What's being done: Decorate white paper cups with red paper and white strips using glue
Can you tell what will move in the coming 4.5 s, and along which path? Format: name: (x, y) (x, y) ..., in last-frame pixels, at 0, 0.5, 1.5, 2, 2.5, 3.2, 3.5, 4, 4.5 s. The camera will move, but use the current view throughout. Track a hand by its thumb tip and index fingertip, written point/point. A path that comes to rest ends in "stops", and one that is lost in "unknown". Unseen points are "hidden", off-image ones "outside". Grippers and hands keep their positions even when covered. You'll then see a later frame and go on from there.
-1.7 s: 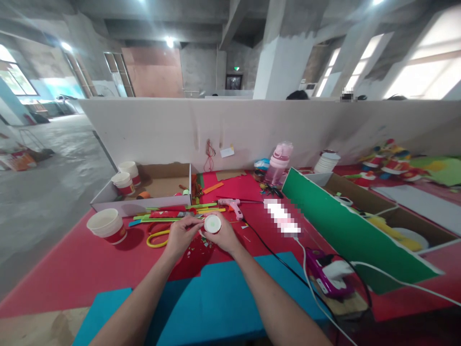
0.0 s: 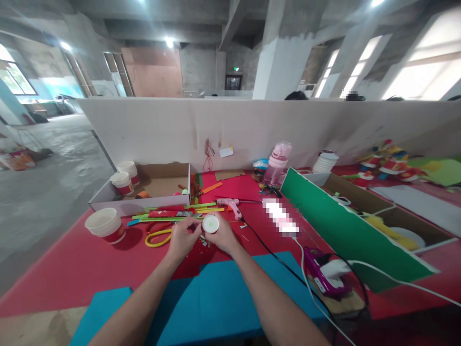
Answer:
right hand: (203, 231)/(205, 219) (202, 233)/(205, 219) (202, 232)/(205, 220) (206, 238)/(205, 223) (208, 235)/(205, 222) (213, 220)/(215, 207) (208, 225)/(215, 209) (201, 236)/(205, 220) (210, 220)/(214, 207)

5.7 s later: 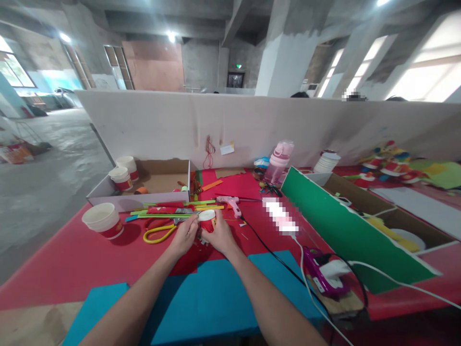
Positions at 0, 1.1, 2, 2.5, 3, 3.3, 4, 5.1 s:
white paper cup with red band: (207, 224) (215, 218) (199, 219) (198, 211) (196, 208) (202, 214) (197, 211) (196, 225)
left hand: (199, 220)/(198, 227) (196, 221)/(196, 225) (202, 225)/(198, 211) (198, 221)/(191, 205) (194, 219)/(189, 203) (197, 225)/(198, 209) (196, 218)/(190, 207) (188, 208)/(191, 228)
right hand: (201, 229)/(208, 214) (214, 210)/(215, 208) (200, 229)/(206, 208) (208, 215)/(210, 212) (212, 212)/(212, 213) (217, 210)/(216, 214) (229, 205)/(227, 210) (208, 217)/(210, 225)

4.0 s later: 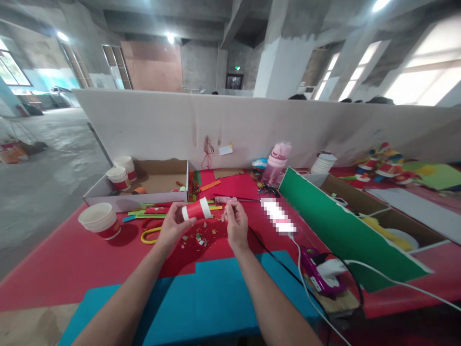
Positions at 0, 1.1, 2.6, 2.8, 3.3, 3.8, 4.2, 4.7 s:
white paper cup with red band: (196, 210) (194, 224) (186, 216) (187, 217) (188, 213) (192, 211) (190, 217) (188, 215)
left hand: (194, 218)/(188, 206) (186, 208)/(190, 228) (178, 205)/(186, 213) (179, 205)/(185, 213) (178, 204)/(187, 208) (181, 207)/(182, 205) (181, 205)/(188, 213) (175, 203)/(184, 207)
right hand: (228, 205)/(226, 210) (207, 217)/(208, 225) (211, 213)/(209, 219) (205, 217)/(204, 224) (207, 217)/(208, 225) (206, 215)/(201, 229) (203, 220)/(207, 233) (206, 216)/(206, 226)

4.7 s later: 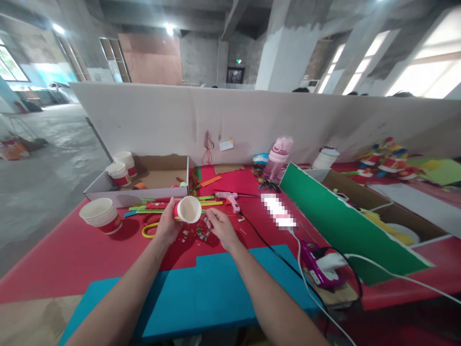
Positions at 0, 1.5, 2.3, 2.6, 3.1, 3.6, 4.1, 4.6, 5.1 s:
white paper cup with red band: (188, 210) hidden (193, 209) (195, 210) (195, 207) (196, 207) (180, 213) (92, 206) hidden
stack of red and white paper cups: (102, 216) (102, 216) (102, 216) (102, 216) (102, 216) (102, 216) (102, 216) (102, 216) (111, 171)
right hand: (206, 210)/(207, 221) (209, 211)/(209, 217) (204, 213)/(205, 212) (208, 210)/(207, 219) (210, 209)/(206, 205) (210, 210)/(207, 207) (206, 213)/(202, 203) (199, 221)/(194, 222) (196, 225)/(191, 227)

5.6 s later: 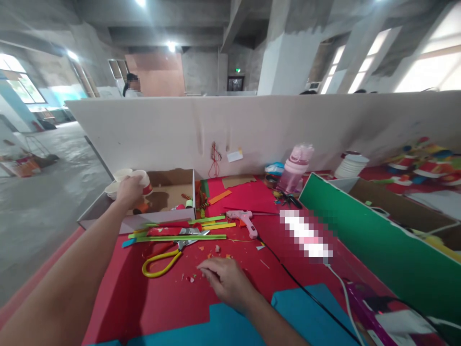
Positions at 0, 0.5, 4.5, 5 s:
stack of red and white paper cups: (140, 184) (194, 224) (107, 204) (107, 204)
left hand: (142, 184)/(143, 180) (189, 230)/(188, 229) unknown
right hand: (205, 270)/(195, 270) (231, 257)/(227, 219) (212, 265)/(200, 259) (211, 266)/(198, 261)

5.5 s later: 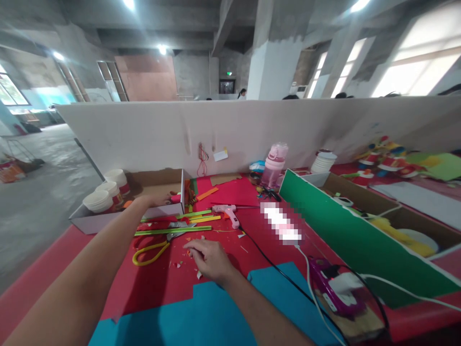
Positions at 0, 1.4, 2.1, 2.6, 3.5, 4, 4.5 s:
cardboard disc with torn white face: hidden (202, 238) (196, 244) (194, 245) (191, 245) (189, 248) (191, 254)
brown cardboard disc: hidden hidden hidden (209, 231) (186, 283) stops
left hand: (169, 207)/(175, 203) (198, 252)/(201, 228) (189, 239)/(187, 241) (188, 239)/(186, 241) (183, 238)/(183, 242) (180, 233)/(179, 243) (182, 239)/(181, 248)
right hand: (192, 251)/(182, 248) (211, 221)/(201, 216) (204, 225)/(189, 229) (217, 217)/(209, 219) (193, 241)/(190, 239) (191, 241)/(188, 240) (190, 245)/(188, 246)

